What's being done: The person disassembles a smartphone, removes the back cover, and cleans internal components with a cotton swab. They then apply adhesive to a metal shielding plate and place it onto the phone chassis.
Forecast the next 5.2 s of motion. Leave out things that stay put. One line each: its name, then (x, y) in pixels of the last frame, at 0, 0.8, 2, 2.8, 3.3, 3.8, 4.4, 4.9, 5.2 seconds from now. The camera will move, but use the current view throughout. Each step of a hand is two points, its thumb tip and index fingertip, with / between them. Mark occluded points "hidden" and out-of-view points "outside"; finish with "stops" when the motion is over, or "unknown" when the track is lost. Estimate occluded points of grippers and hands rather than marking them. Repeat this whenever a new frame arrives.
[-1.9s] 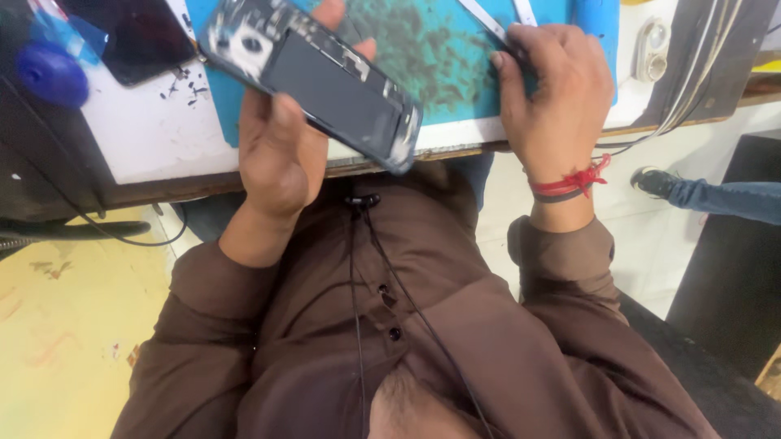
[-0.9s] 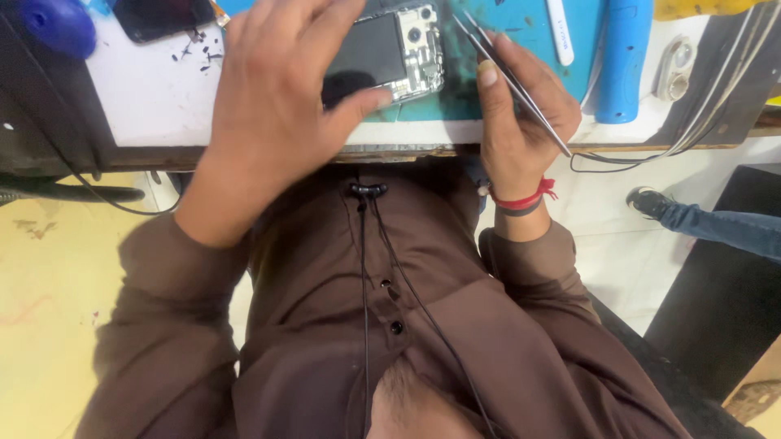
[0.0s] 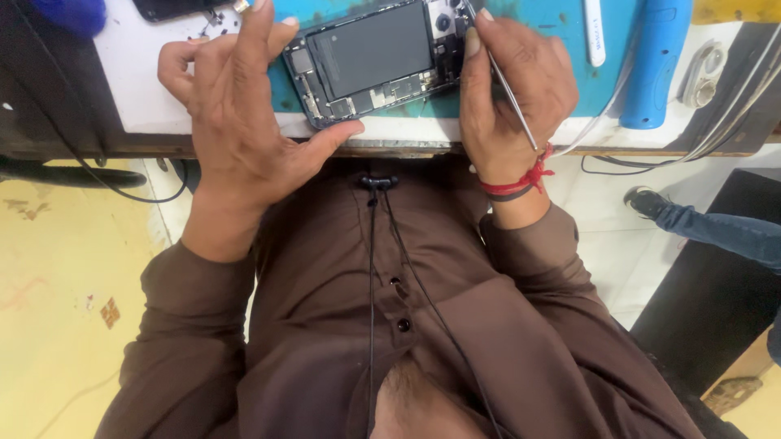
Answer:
opened smartphone chassis: (378, 56) (380, 61) (380, 52) (373, 65) (341, 76) (338, 75) (365, 53) (366, 61) (367, 61)
metal tweezers: (502, 78) (504, 85) (382, 113) (466, 28) (391, 64) (390, 75) (387, 129) (462, 71) (523, 49)
left hand: (339, 143)/(250, 17) (349, 141)/(278, 37) (346, 138)/(274, 39) (350, 138)/(262, 45) (352, 140)/(247, 36) (348, 143)/(202, 21) (326, 126)/(227, 28) (332, 139)/(253, 27) (329, 137)/(263, 28)
right hand: (475, 40)/(478, 18) (484, 42)/(487, 23) (387, 81)/(377, 51) (422, 41)/(416, 25) (370, 57)/(352, 49) (359, 61)/(348, 48) (353, 132)/(339, 123) (427, 98)/(411, 85) (479, 77)/(479, 66)

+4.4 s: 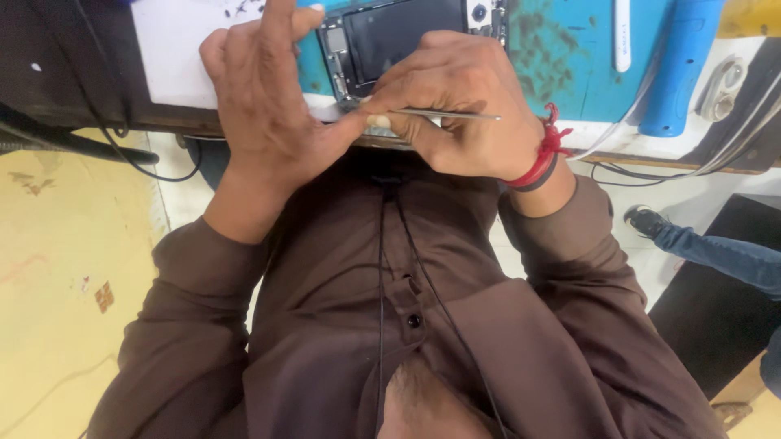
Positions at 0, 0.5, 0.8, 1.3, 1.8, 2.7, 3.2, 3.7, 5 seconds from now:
opened smartphone chassis: (409, 37) (409, 45) (410, 45) (418, 49) (422, 52) (418, 47) (420, 42) (423, 44) (427, 53)
metal tweezers: (427, 113) (508, 58) (570, 40) (599, 44) (611, 44) (602, 53) (599, 62) (571, 109) (555, 77)
left hand: (359, 110)/outside (364, 123)/outside (361, 121)/(314, 2) (365, 125)/(321, 8) (368, 127)/(325, 13) (366, 120)/outside (369, 113)/outside (368, 112)/(341, 3) (383, 119)/(344, 42)
right hand: (390, 115)/(378, 105) (468, 85)/(453, 71) (521, 67)/(522, 57) (538, 71)/(533, 56) (556, 68)/(561, 49) (545, 66)/(544, 63) (546, 78)/(542, 71) (551, 87)/(561, 69) (524, 24)/(529, 16)

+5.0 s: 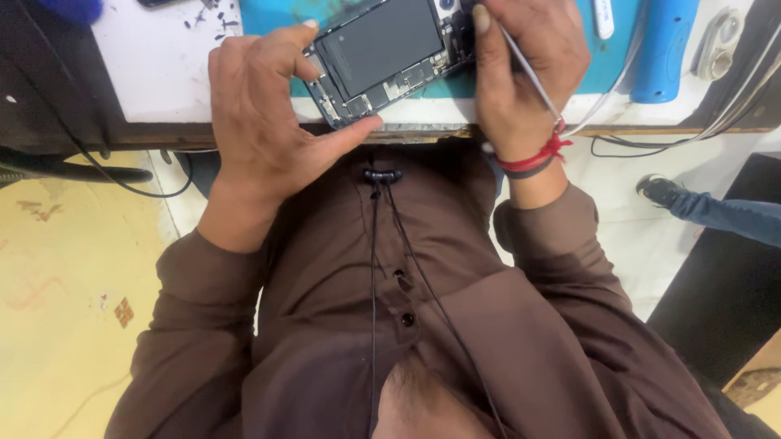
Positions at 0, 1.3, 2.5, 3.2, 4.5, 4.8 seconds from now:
opened smartphone chassis: (390, 51) (388, 56) (361, 19) (300, 59) (328, 63) (337, 62)
metal tweezers: (522, 63) (489, 66) (531, 32) stops
white and red toothbrush: (603, 17) (603, 17) hidden (749, 15) (414, 25) outside
left hand: (357, 121)/(303, 49) (367, 121)/(306, 65) (394, 78)/outside outside/(251, 4) outside/(343, 19) (203, 8)/outside
right hand: (484, 13)/(487, 4) (461, 17)/outside outside (725, 28)/outside (447, 80)/(428, 42) (471, 21)/outside

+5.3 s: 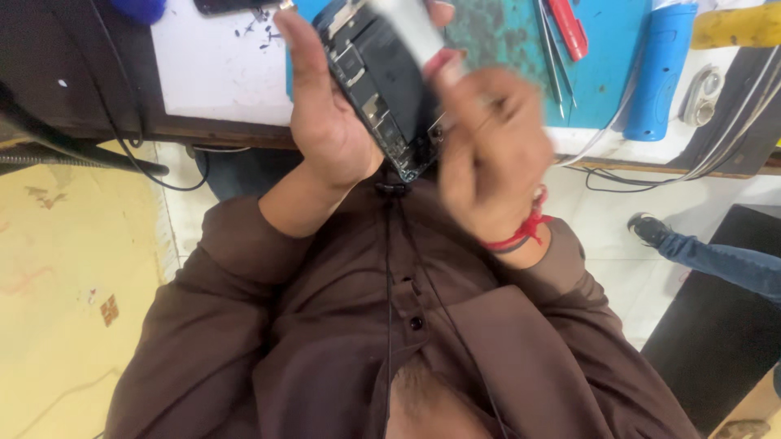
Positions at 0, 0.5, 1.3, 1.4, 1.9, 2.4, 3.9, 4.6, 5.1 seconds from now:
opened smartphone chassis: (388, 79) (382, 54) (334, 53) (334, 52) (331, 52) (328, 55) (373, 74) (379, 81) (393, 91)
white and red toothbrush: (439, 63) (393, 109) (440, 170) (412, 205) (466, 162) (462, 162) (470, 62) (547, 16) (638, 24)
left hand: (269, 28)/(399, 11) (253, 8)/(365, 5) outside/(230, 23) outside/(223, 23) outside/(211, 22) outside/(210, 11) outside/(362, 13) (258, 11)/(386, 18) outside/(413, 4)
right hand: (450, 110)/(432, 67) (429, 150)/(405, 117) (468, 194)/(444, 173) (450, 210)/(429, 198) (481, 178)/(470, 162) (487, 170)/(477, 153) (489, 101)/(476, 69) (547, 56)/(546, 23) (470, 100)/(461, 81)

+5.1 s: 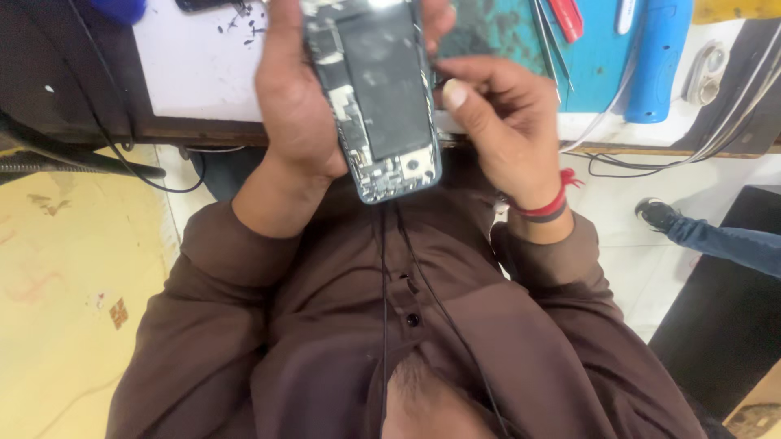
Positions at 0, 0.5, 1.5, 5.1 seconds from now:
opened smartphone chassis: (376, 90) (444, 57) outside hidden
left hand: outside (174, 19)/outside (300, 73)/(289, 16) outside
right hand: (458, 97)/(448, 77) (476, 73)/(457, 71) (475, 44)/(435, 27) (478, 94)/(466, 92)

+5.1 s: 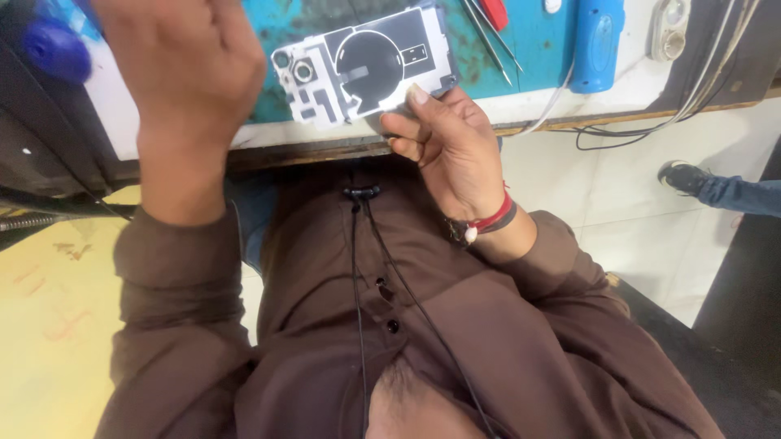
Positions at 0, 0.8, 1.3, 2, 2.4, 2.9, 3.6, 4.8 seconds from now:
left hand: (203, 6)/outside (351, 147)/(344, 135) (207, 80)/(102, 21) (155, 60)/(144, 23) (317, 99)/(266, 47) (341, 134)/(275, 37) (340, 133)/(277, 42) (321, 122)/(323, 107)
right hand: (425, 93)/(416, 91) (432, 135)/(414, 119) (435, 121)/(437, 105) (439, 114)/(440, 97) (443, 99)/(446, 85) (469, 67)/(475, 60) (477, 66)/(488, 54) outside

